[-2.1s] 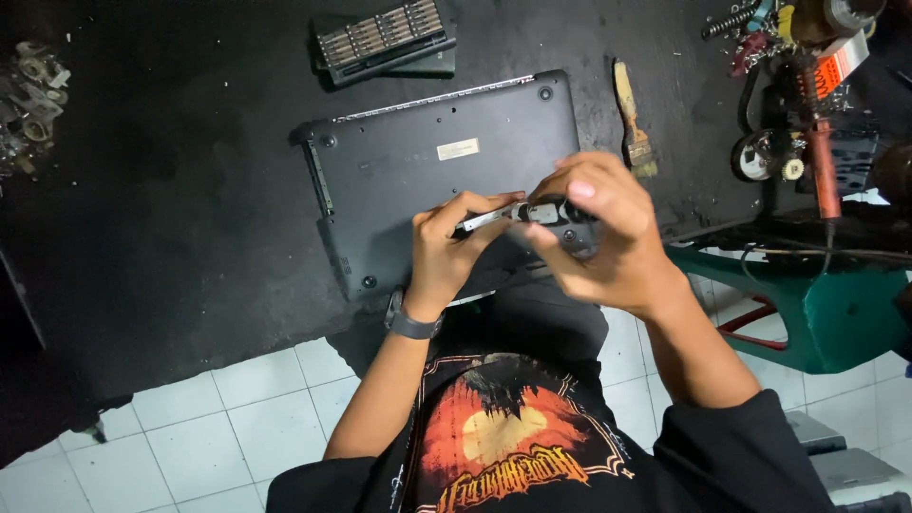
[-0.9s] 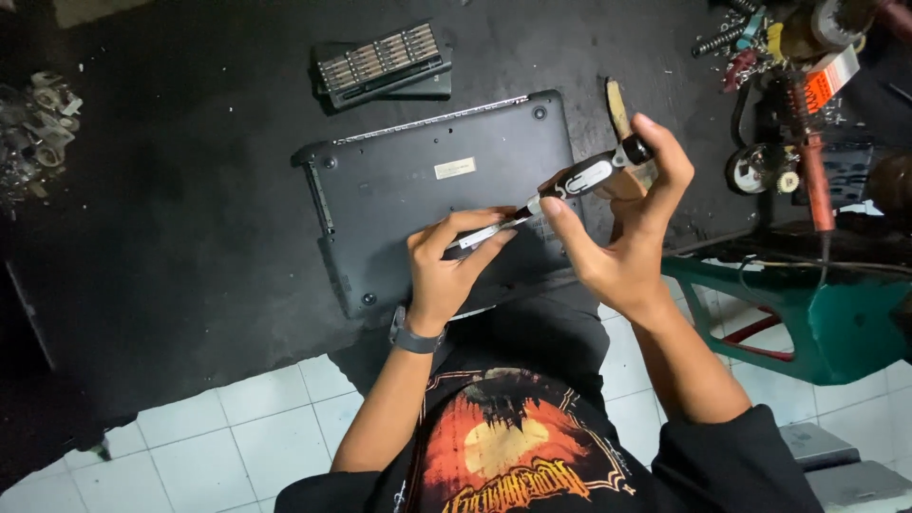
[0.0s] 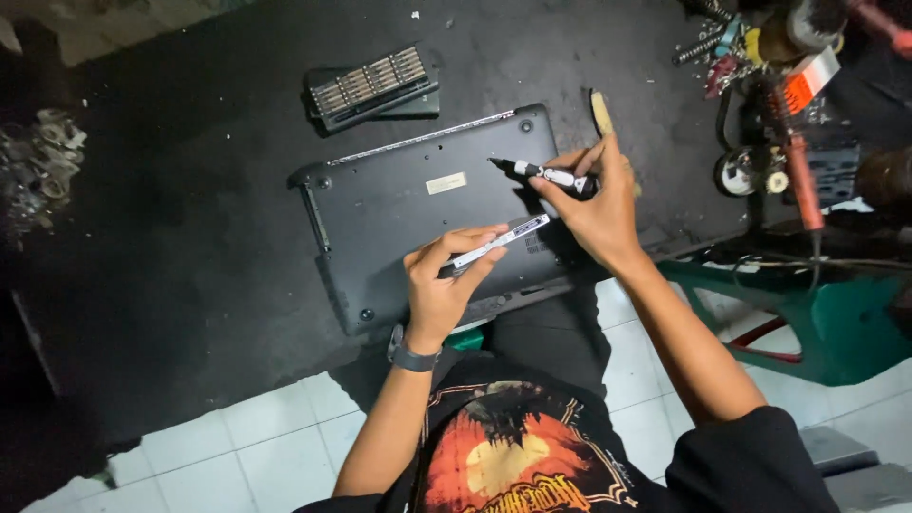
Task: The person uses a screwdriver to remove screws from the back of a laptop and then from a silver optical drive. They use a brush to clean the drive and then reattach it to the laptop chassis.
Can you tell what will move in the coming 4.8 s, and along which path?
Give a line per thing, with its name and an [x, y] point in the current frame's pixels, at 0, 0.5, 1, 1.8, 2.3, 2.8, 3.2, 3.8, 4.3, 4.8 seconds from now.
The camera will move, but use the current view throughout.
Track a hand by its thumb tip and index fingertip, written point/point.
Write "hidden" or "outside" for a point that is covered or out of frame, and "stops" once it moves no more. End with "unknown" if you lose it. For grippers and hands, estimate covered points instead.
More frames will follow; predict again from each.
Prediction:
silver optical drive: [496, 242] [498, 245] [496, 242] [487, 248] [500, 245] [502, 244] [499, 245] [503, 243] [494, 250] [473, 261]
black and white screwdriver: [551, 177] [541, 184] [544, 180] [532, 194] [641, 134] [665, 126] [650, 111] [651, 137] stops
wooden-handled paintbrush: [603, 120] [603, 120] [603, 120] [603, 120] [603, 120] [603, 120] [603, 120] [674, 188] [603, 216] [667, 197]
small metal bracket: hidden hidden hidden [502, 236] [578, 161] [626, 144] stops
left hand: [507, 245]/[497, 240] [507, 247]/[497, 242] [505, 245]/[497, 240] [500, 247]/[493, 236] [508, 252]/[500, 233] [509, 251]/[509, 231] [504, 257]/[504, 233] [503, 255]/[503, 231] [506, 254]/[507, 231] [461, 245]/[450, 229]
right hand: [529, 180]/[579, 173] [552, 196]/[514, 164] [554, 208]/[513, 150] [512, 238]/[506, 228] [592, 161]/[598, 155] [647, 137]/[646, 131] [609, 132]/[646, 125] [693, 182]/[689, 172] [603, 217]/[632, 192] [689, 195]/[701, 166]

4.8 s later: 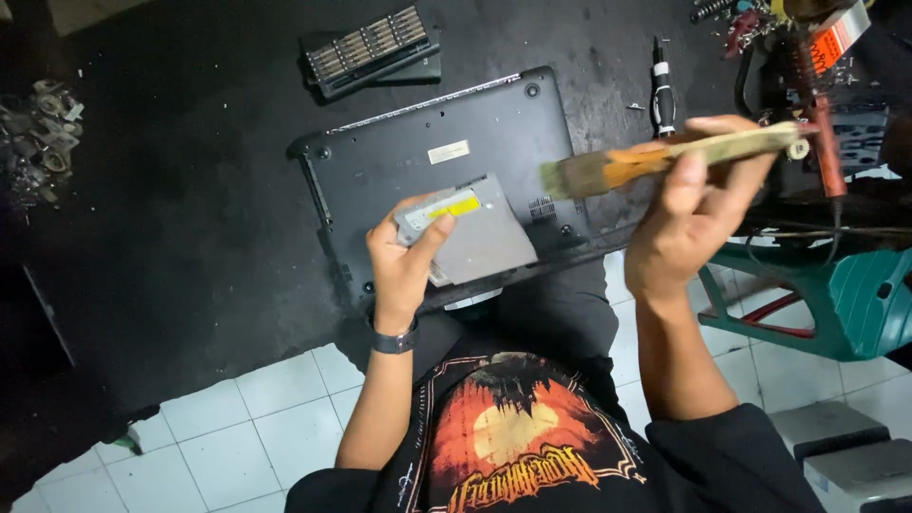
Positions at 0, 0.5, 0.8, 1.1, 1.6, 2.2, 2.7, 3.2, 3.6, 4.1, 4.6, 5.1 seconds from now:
silver optical drive: [472, 232] [440, 208] [442, 208] [430, 204] [437, 171] [426, 176] [439, 160] [461, 198] [464, 198] [445, 218] [446, 237] [480, 258]
wooden-handled paintbrush: [670, 157] [620, 218] [606, 213] [589, 206] [532, 238] [593, 209] [510, 260] [568, 231] [594, 206] [642, 140] [603, 153] [595, 152]
left hand: [459, 216]/[447, 200] [386, 192]/[405, 181] [388, 192]/[408, 182] [371, 195]/[395, 177] [412, 202]/[382, 179] [406, 209]/[393, 184] [425, 203]/[395, 171] [466, 226]/[457, 219] [467, 225]/[461, 215] [383, 220]/[403, 203] [421, 218]/[415, 201] [473, 284]/[467, 272]
right hand: [694, 156]/[709, 125] [615, 226]/[637, 200] [609, 221]/[616, 208] [598, 213]/[599, 195] [536, 237]/[543, 228] [589, 210]/[603, 203] [485, 268]/[493, 268] [510, 262]/[525, 250] [507, 269]/[515, 258] [660, 110]/[650, 110] [589, 146]/[607, 116] [582, 141]/[596, 117]

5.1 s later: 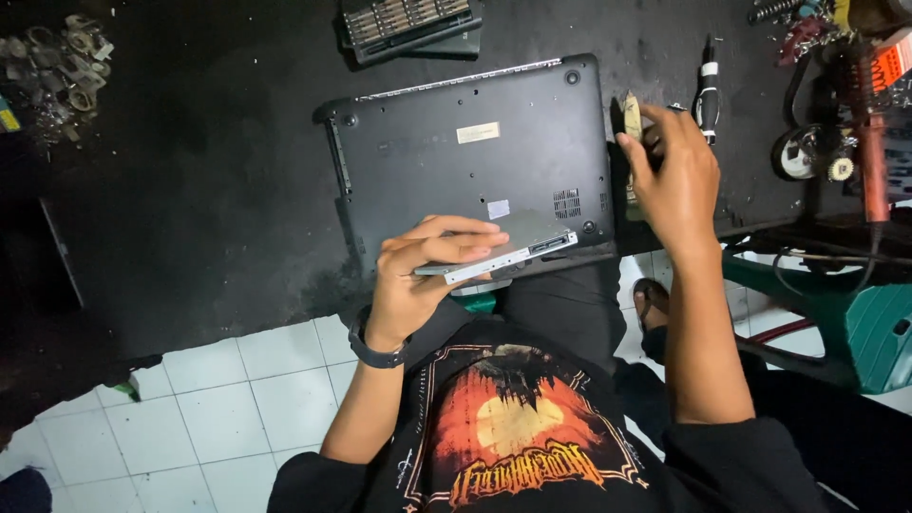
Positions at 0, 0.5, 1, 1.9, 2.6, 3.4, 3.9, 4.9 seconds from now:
silver optical drive: [504, 244] [508, 240] [505, 230] [484, 223] [468, 191] [469, 174] [506, 200] [492, 191]
wooden-handled paintbrush: [633, 150] [634, 154] [719, 192] [710, 166] [662, 195] [596, 240] [576, 212] [649, 167]
left hand: [494, 270]/[490, 257] [492, 267]/[489, 256] [494, 253]/[491, 241] [452, 225]/[445, 213] [425, 195]/[431, 166] [420, 176]/[422, 152] [459, 190]/[450, 155] [454, 206]/[458, 197]
right hand: [620, 137]/[639, 112] [623, 135]/[640, 111] [743, 190]/[758, 164] [738, 164]/[830, 142] [670, 180]/[692, 167] [571, 222]/[595, 221] [537, 224]/[545, 124] [701, 127]/[627, 112]

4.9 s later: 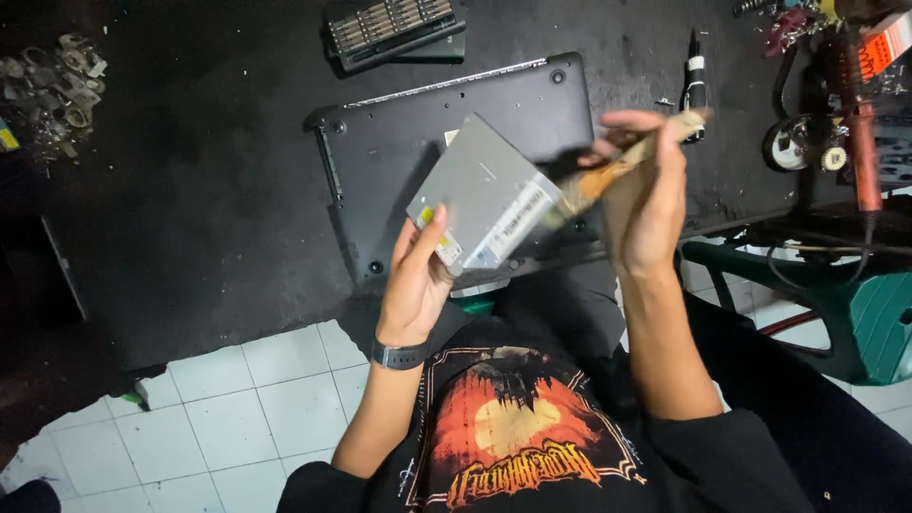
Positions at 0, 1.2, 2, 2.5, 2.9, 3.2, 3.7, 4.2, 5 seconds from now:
silver optical drive: [480, 194] [442, 174] [451, 215] [496, 254] [509, 250] [515, 237] [528, 240] [530, 255] [495, 193]
wooden-handled paintbrush: [624, 167] [584, 184] [608, 143] stops
left hand: [443, 210]/[447, 201] [415, 202]/[400, 188] [443, 242]/[410, 212] [467, 259]/[463, 251] [463, 264]/[473, 252] [505, 293]/[486, 226] [486, 267]/[504, 251] [502, 292]/[504, 275] [454, 250]/[470, 226]
right hand: [681, 124]/[609, 111] [585, 188]/[565, 182] [491, 231]/[507, 201] [534, 229]/[548, 229] [528, 248]/[557, 225] [570, 223]/[587, 196] [546, 272]/[557, 236] [550, 284]/[561, 255] [457, 298]/[469, 272]

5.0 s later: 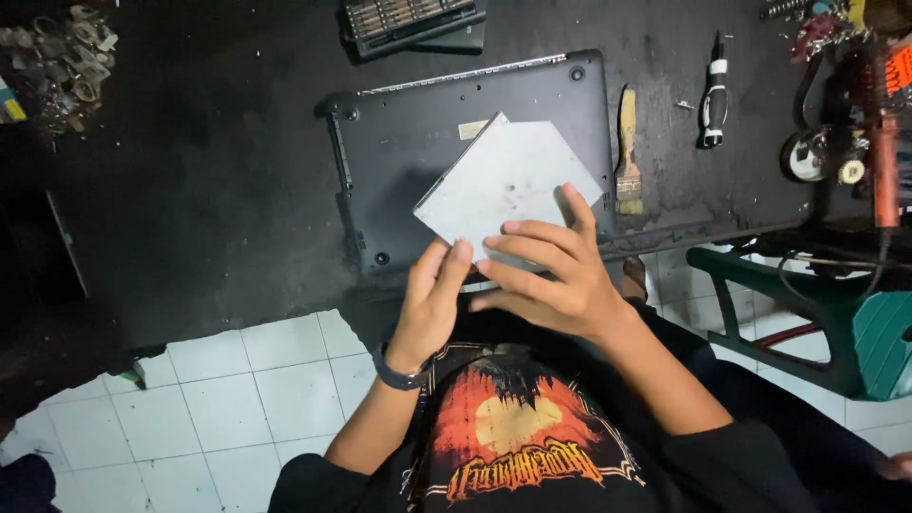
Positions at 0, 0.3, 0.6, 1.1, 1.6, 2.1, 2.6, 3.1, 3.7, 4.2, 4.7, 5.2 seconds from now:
silver optical drive: [509, 188] [492, 213] [504, 244] [503, 266] [522, 228] [483, 212] [467, 193] [459, 190] stops
black and white screwdriver: [715, 94] [715, 94] [715, 94] [715, 94] [715, 94] [715, 94] [740, 78] [703, 106] [566, 207] [552, 229] [605, 195] [645, 217]
left hand: [464, 244]/[481, 221] [453, 256]/[462, 263] [482, 256]/[497, 233] [485, 265]/[499, 251] [498, 272]/[482, 212] [455, 236]/[452, 196] [445, 210]/[446, 175] [452, 225]/[400, 164] [477, 213]/[479, 178] [521, 201]/[524, 185] [548, 153]/[549, 150] [665, 84]/[677, 46]
right hand: [465, 294]/[479, 267] [549, 227]/[555, 199] [527, 240]/[528, 224] [532, 251]/[533, 242] [577, 199]/[564, 207] [727, 97]/[737, 88] [733, 98]/[765, 68] [706, 142]/[718, 110] [585, 230]/[568, 205] [575, 252]/[549, 229] [614, 226]/[609, 194] [641, 242]/[637, 224]

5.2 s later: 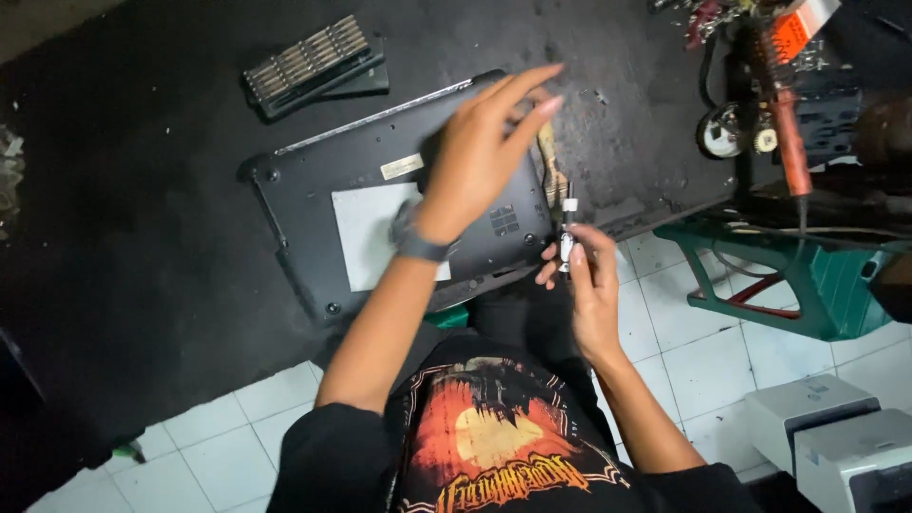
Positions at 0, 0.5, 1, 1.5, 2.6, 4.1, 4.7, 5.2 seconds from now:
black and white screwdriver: [567, 232] [488, 228] [433, 154] [422, 158] [389, 190] [401, 179] stops
left hand: [555, 108]/[560, 68] [421, 265]/[392, 209] stops
right hand: [575, 251]/[569, 233] [490, 231]/[496, 205] [429, 160]/[480, 112] [418, 171]/[450, 127] [398, 196]/[394, 169] [408, 192]/[414, 152] [398, 191]/[412, 144] [399, 192]/[418, 141]

